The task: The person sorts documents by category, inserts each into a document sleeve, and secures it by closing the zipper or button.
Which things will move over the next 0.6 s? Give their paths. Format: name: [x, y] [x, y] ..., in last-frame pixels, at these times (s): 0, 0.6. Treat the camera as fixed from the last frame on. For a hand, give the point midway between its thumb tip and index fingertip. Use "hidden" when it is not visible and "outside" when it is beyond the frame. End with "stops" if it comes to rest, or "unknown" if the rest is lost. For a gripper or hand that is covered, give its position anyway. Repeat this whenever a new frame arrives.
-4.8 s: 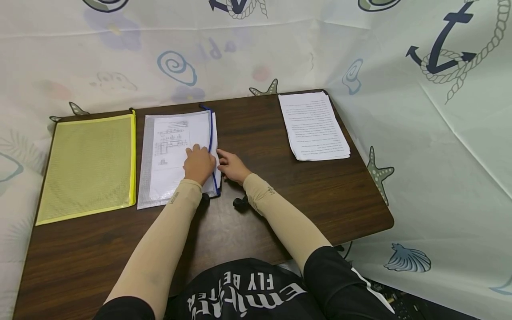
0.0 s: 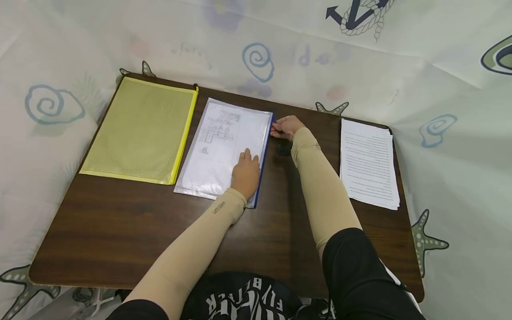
left hand: [250, 161] [255, 136]

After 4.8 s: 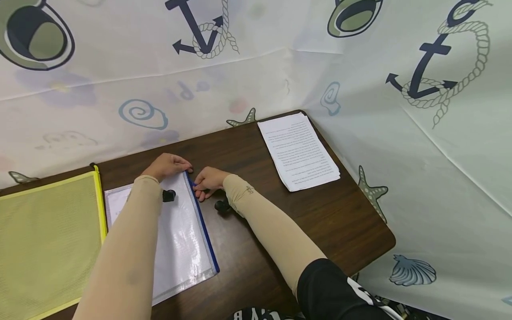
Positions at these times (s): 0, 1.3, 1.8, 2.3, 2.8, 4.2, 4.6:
right hand: [189, 191] [192, 200] [193, 204] [193, 204] [193, 205] [194, 208] [197, 213]

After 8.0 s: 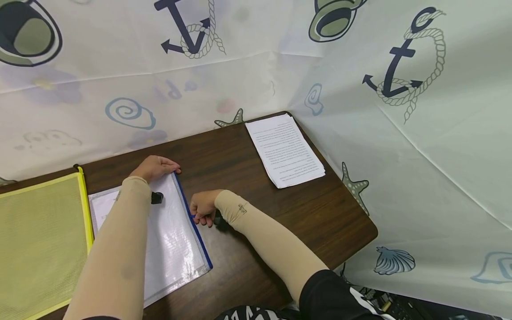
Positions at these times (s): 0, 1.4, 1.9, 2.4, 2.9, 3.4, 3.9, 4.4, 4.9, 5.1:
right hand: [191, 221] [194, 227] [193, 226] [196, 231] [197, 231] [197, 231] [202, 236] [201, 237] [202, 238] [206, 238]

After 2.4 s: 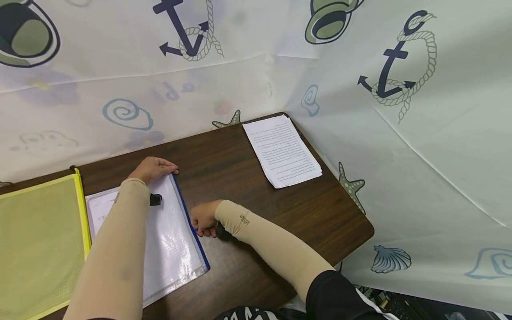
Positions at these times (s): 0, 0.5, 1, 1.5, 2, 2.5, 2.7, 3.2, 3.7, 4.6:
right hand: [196, 232] [196, 232] [197, 232] [201, 236] [201, 238] [201, 239] [205, 238] [206, 237] [206, 239] [209, 246]

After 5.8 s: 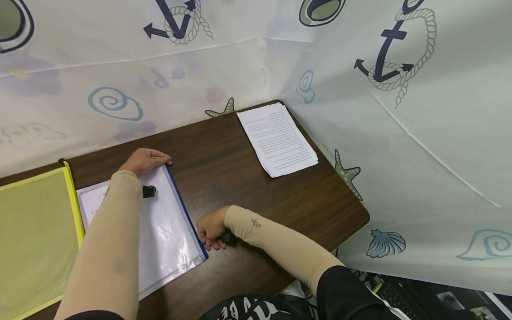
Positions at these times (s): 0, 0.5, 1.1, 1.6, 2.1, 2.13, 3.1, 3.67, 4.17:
clear mesh document sleeve with blue zipper: [139, 231] [139, 231] [139, 230] [139, 231] [140, 231] [139, 231] [140, 228] [137, 229] [150, 220]
printed document with a table: [139, 228] [139, 228] [139, 228] [139, 228] [139, 228] [139, 228] [139, 228] [135, 227] [147, 218]
left hand: [164, 160] [165, 160] [164, 160] [165, 159] [165, 159] [164, 159] [161, 158] [157, 157] [53, 196]
right hand: [206, 245] [207, 244] [208, 255] [208, 253] [213, 261] [213, 261] [179, 250] [163, 242] [175, 233]

